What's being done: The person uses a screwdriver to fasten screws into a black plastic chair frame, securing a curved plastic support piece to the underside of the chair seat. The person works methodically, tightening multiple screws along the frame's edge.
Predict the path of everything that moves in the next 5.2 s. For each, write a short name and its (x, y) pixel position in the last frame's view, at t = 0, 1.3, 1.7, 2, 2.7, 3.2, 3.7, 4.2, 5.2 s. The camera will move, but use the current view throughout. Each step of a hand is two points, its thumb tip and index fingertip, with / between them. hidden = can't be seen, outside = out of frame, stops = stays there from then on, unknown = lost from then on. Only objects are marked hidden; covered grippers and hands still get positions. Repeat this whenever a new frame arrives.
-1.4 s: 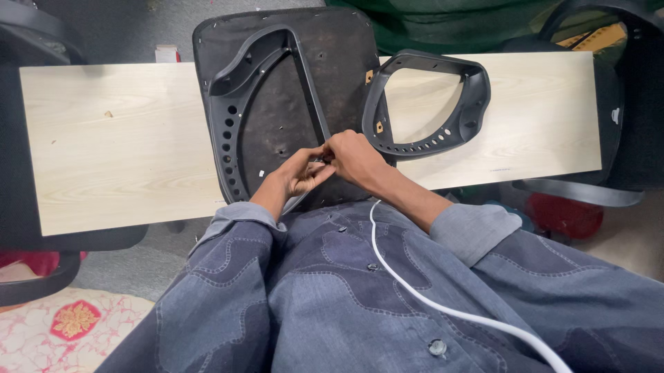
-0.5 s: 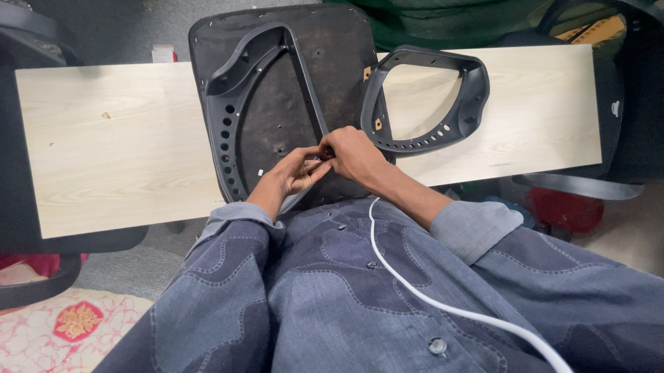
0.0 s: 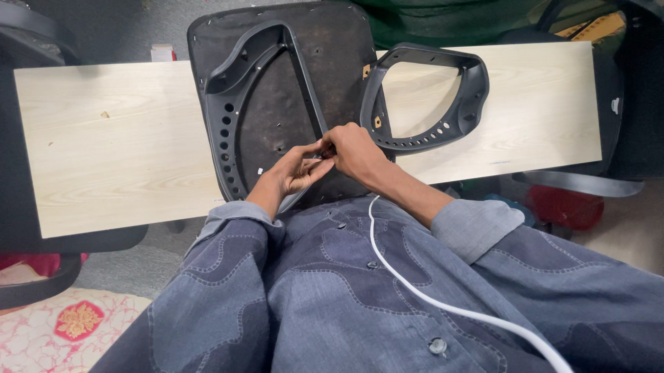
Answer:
red and black screwdriver: (327, 150) (324, 155) (328, 151) (325, 155) (326, 153) (325, 152) (327, 149) (339, 140) (336, 153)
left hand: (320, 143)/(331, 155) (321, 151)/(329, 160) (321, 148)/(326, 159) (323, 149)/(330, 161) (320, 147)/(329, 157) (320, 149)/(328, 158) (321, 146)/(329, 158) (302, 191)/(295, 176) (304, 199)/(307, 167)
right hand: (330, 156)/(321, 145) (330, 161)/(321, 153) (325, 158)/(328, 148) (330, 161)/(322, 154) (330, 161)/(320, 149) (330, 159)/(318, 148) (328, 156)/(325, 146) (327, 142)/(332, 136) (336, 154)/(339, 152)

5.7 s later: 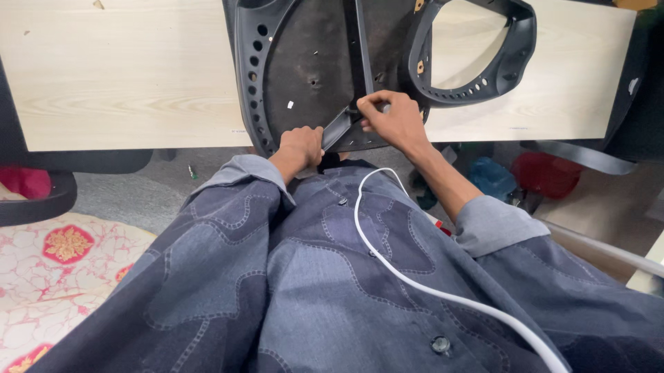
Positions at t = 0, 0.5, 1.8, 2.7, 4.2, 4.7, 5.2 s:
black perforated plastic armrest frame: (259, 21) (257, 26) (252, 89) (251, 80) stops
red and black screwdriver: (368, 108) (366, 115) (383, 111) (374, 109) stops
left hand: (322, 154)/(317, 137) (317, 159)/(316, 136) (343, 120)/(340, 113) (339, 127)/(345, 115) stops
right hand: (360, 102)/(363, 104) (364, 125)/(361, 107) (384, 106)/(384, 94) (375, 116)/(363, 94) (382, 115)/(372, 96) (381, 106)/(377, 90) (372, 102)/(381, 100)

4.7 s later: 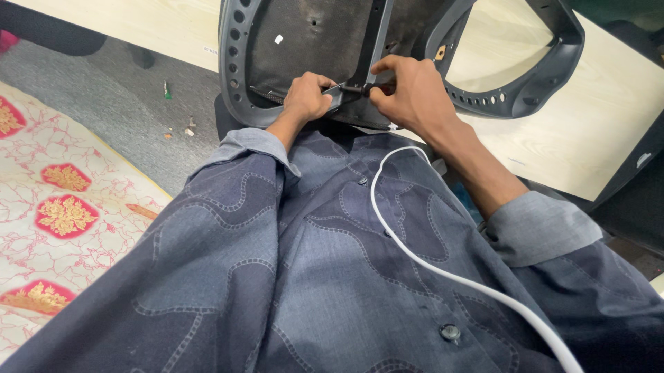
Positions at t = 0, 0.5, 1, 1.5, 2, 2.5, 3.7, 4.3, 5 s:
red and black screwdriver: (371, 89) (367, 87) (375, 82) (375, 89) (385, 90) (386, 89) (388, 87) (387, 91) (393, 86)
left hand: (327, 97)/(335, 85) (325, 98)/(334, 86) (325, 98)/(335, 86) (327, 100)/(332, 86) (334, 99)/(335, 82) (336, 87)/(335, 91) (321, 34)/(322, 41) outside (264, 45)/(262, 38)
right hand: (376, 87)/(377, 68) (367, 79)/(377, 80) (371, 88)/(373, 71) (379, 96)/(373, 81) (392, 98)/(388, 82) (394, 99)/(394, 82) (395, 97)/(395, 82) (394, 100)/(394, 82) (399, 95)/(399, 77)

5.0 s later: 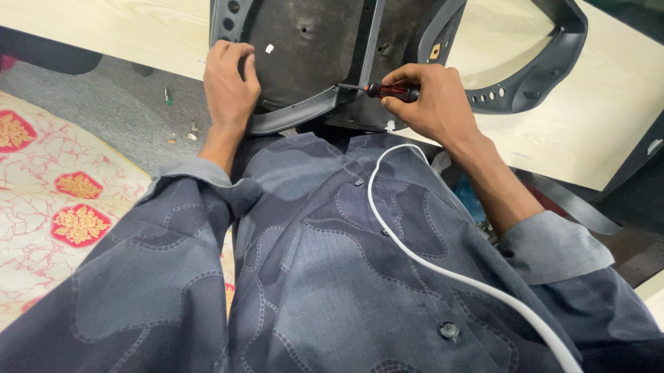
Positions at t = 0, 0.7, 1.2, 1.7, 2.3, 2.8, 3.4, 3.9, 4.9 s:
black perforated plastic armrest frame: (229, 16) (232, 19) (239, 22) (254, 24) (228, 26) (237, 27) (239, 24) (256, 49) (325, 68)
red and black screwdriver: (381, 90) (381, 92) (380, 89) (375, 82) (378, 82) (379, 83) (381, 83) (383, 83) (385, 73)
left hand: (251, 57)/(248, 50) (250, 42)/(210, 13) (251, 58)/(221, 30) (292, 63)/(263, 56) (322, 54)/(301, 87) (281, 51)/(286, 89) (224, 16)/(215, 34) (247, 63)/(243, 53) (332, 83)/(325, 76)
right hand: (388, 99)/(387, 81) (388, 102)/(386, 84) (386, 98)/(387, 80) (381, 92)/(382, 72) (384, 93)/(385, 73) (385, 94)/(385, 74) (388, 95)/(388, 76) (389, 93)/(389, 73) (387, 84)/(387, 63)

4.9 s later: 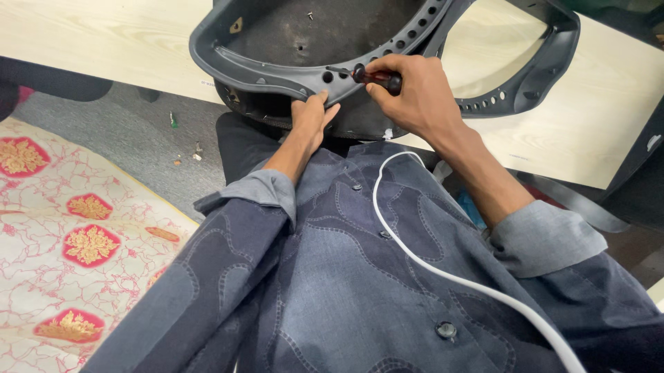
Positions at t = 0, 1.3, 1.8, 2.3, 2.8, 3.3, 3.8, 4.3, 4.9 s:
black perforated plastic armrest frame: (316, 79) (322, 86) (320, 87) (321, 89) (322, 87) (327, 99) (362, 94) (356, 93) (346, 101)
red and black screwdriver: (368, 76) (366, 74) (347, 83) (339, 85) (349, 67) (349, 76) (349, 85) (354, 94) (331, 109)
left hand: (324, 92)/(317, 86) (299, 94)/(303, 104) (300, 93)/(304, 105) (303, 92)/(304, 104) (303, 93)/(303, 105) (314, 104)/(306, 113) (351, 99)/(356, 56) (360, 100)/(344, 98) (324, 95)/(331, 113)
right hand: (371, 86)/(370, 66) (361, 75)/(366, 61) (353, 85)/(338, 75) (352, 96)/(335, 81) (341, 78)/(344, 59) (350, 93)/(329, 90) (364, 82)/(360, 63) (380, 107)/(371, 69) (374, 115)/(365, 78)

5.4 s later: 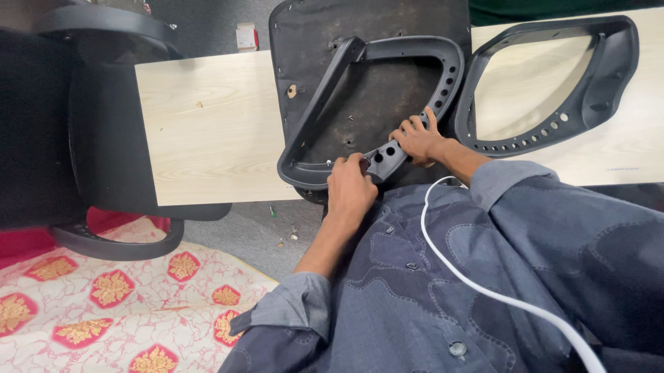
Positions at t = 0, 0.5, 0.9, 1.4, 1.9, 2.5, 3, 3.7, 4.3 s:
left hand: (366, 175)/(361, 157) (371, 166)/(367, 161) (370, 153)/(366, 171) (366, 175)/(361, 151) (374, 167)/(360, 168) (352, 173)/(361, 146) (365, 153)/(357, 157) (368, 158)/(357, 155) (361, 161)/(359, 148)

